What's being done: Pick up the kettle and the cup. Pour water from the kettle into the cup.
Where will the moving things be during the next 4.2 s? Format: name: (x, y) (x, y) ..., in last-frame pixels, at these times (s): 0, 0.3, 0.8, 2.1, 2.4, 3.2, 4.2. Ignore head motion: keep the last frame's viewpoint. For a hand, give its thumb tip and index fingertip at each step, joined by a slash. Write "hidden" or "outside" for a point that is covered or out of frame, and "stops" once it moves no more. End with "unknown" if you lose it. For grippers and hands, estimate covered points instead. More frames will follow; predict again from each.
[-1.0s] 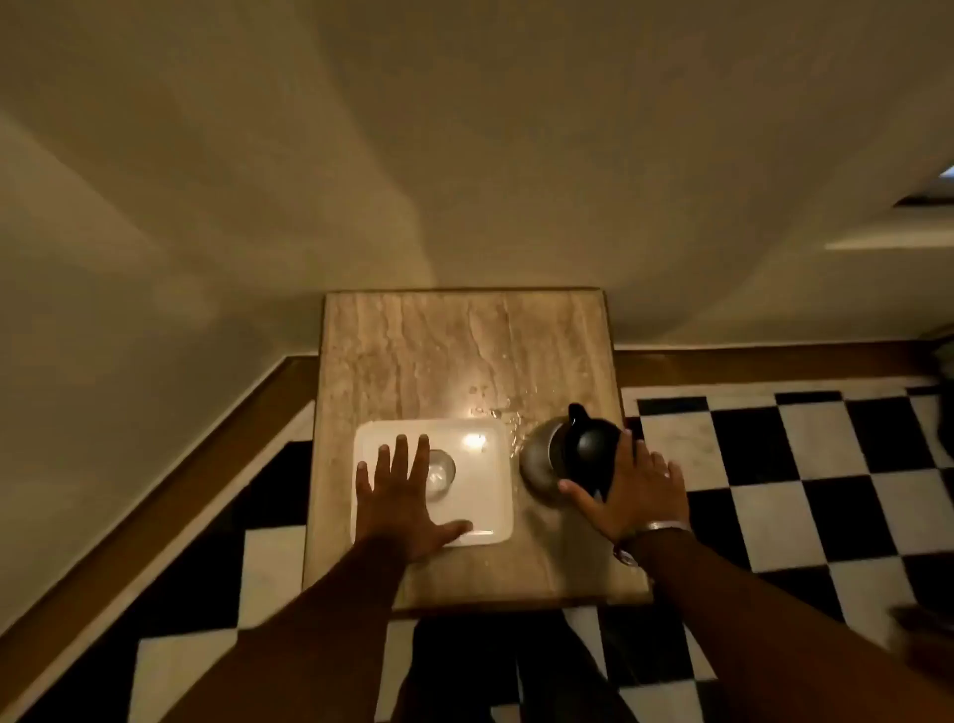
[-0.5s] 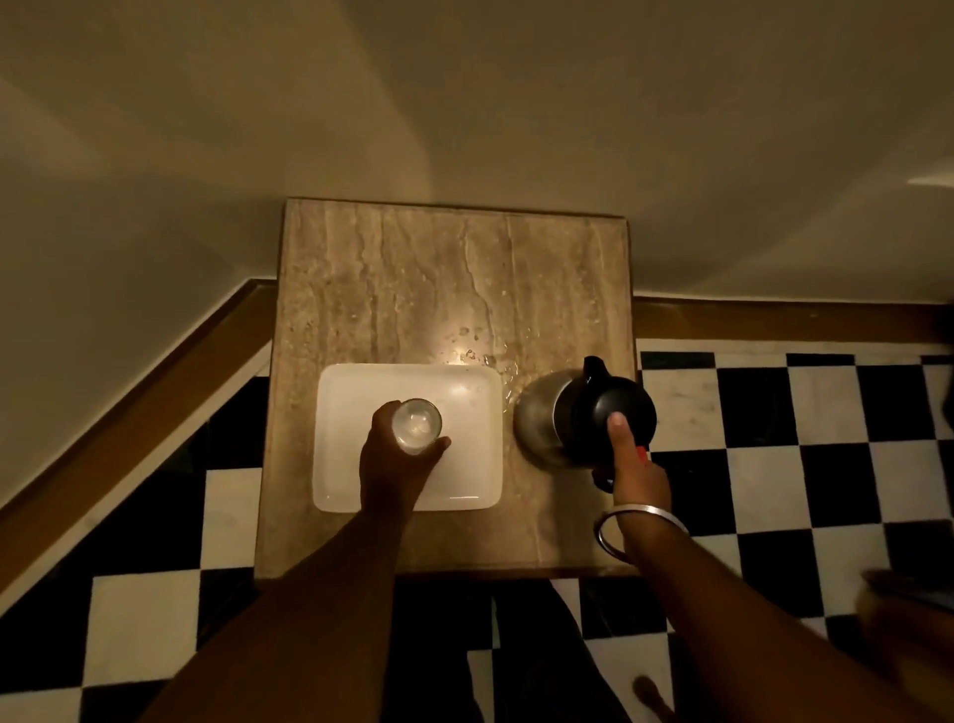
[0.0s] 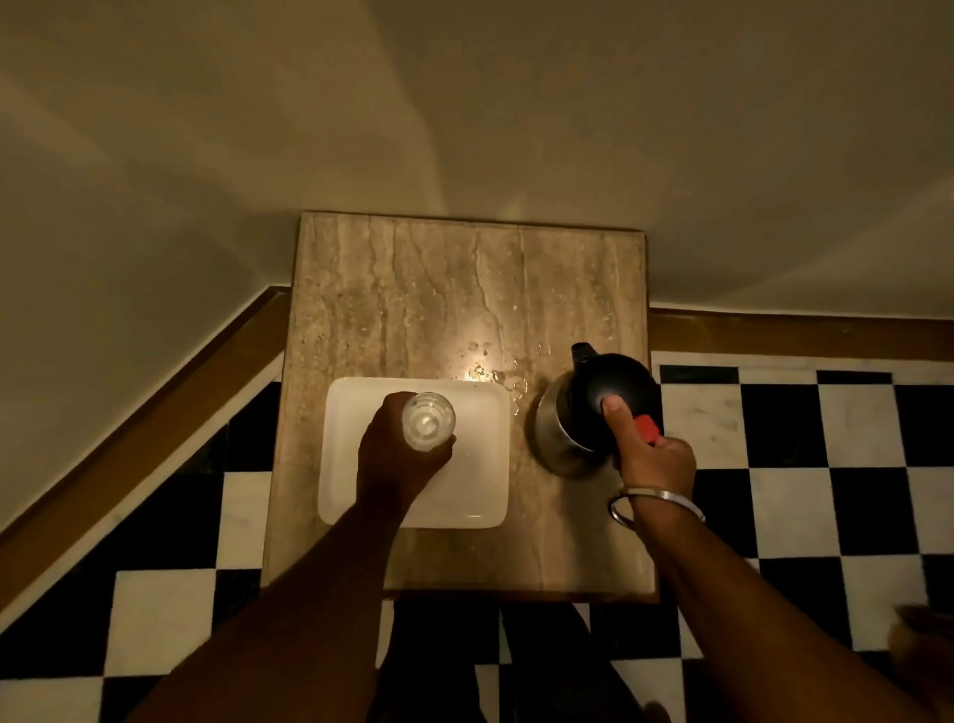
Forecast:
small clear glass cup: (428, 422) (428, 420) (454, 389) (344, 389) (418, 352) (491, 300) (518, 318)
steel kettle with black lid: (596, 413) (624, 401) outside hidden hidden hidden hidden
left hand: (459, 443)/(420, 398) (458, 453)/(415, 400) (500, 458)/(447, 312) unknown
right hand: (609, 404)/(613, 455) (629, 390)/(657, 445) unknown

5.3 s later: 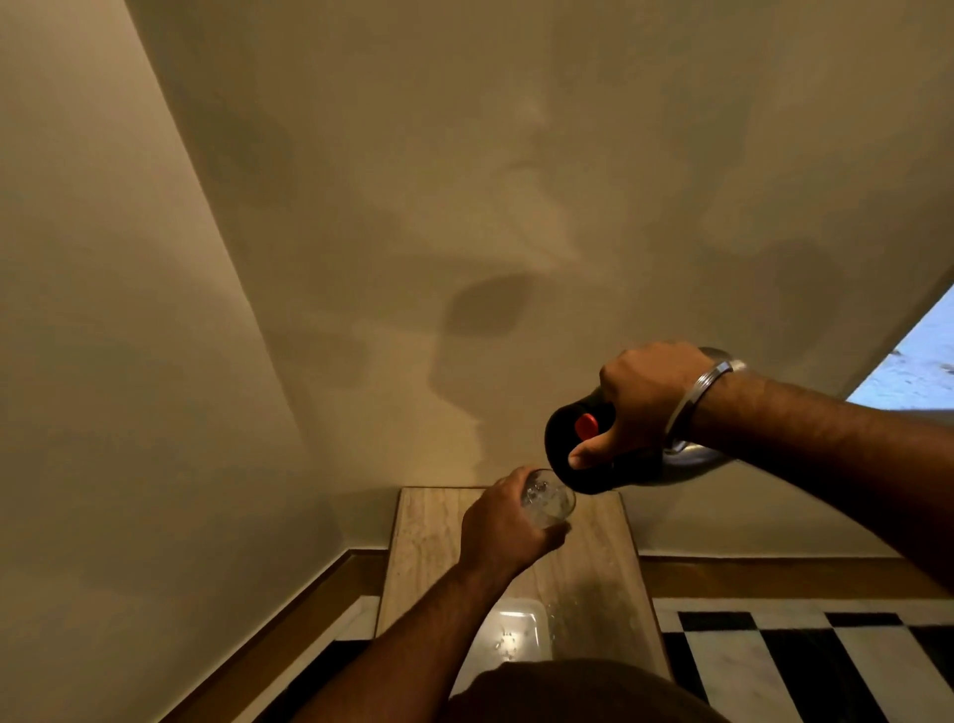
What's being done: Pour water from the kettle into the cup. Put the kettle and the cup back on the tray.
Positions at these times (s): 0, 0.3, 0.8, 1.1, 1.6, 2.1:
small clear glass cup: (546, 499) (540, 500) (533, 533) (521, 564) (483, 629) (486, 640)
steel kettle with black lid: (634, 438) (629, 452) (618, 536) (628, 574) (611, 618) (606, 627)
left hand: (578, 527)/(539, 468) (571, 530)/(535, 476) (561, 557)/(523, 511) (549, 585)/(509, 546) (503, 649)/(472, 612) (506, 661)/(478, 623)
right hand: (571, 465)/(631, 416) (566, 457)/(631, 423) (609, 481)/(647, 522) (659, 527)/(653, 584) (658, 616)/(627, 648) (667, 651)/(609, 657)

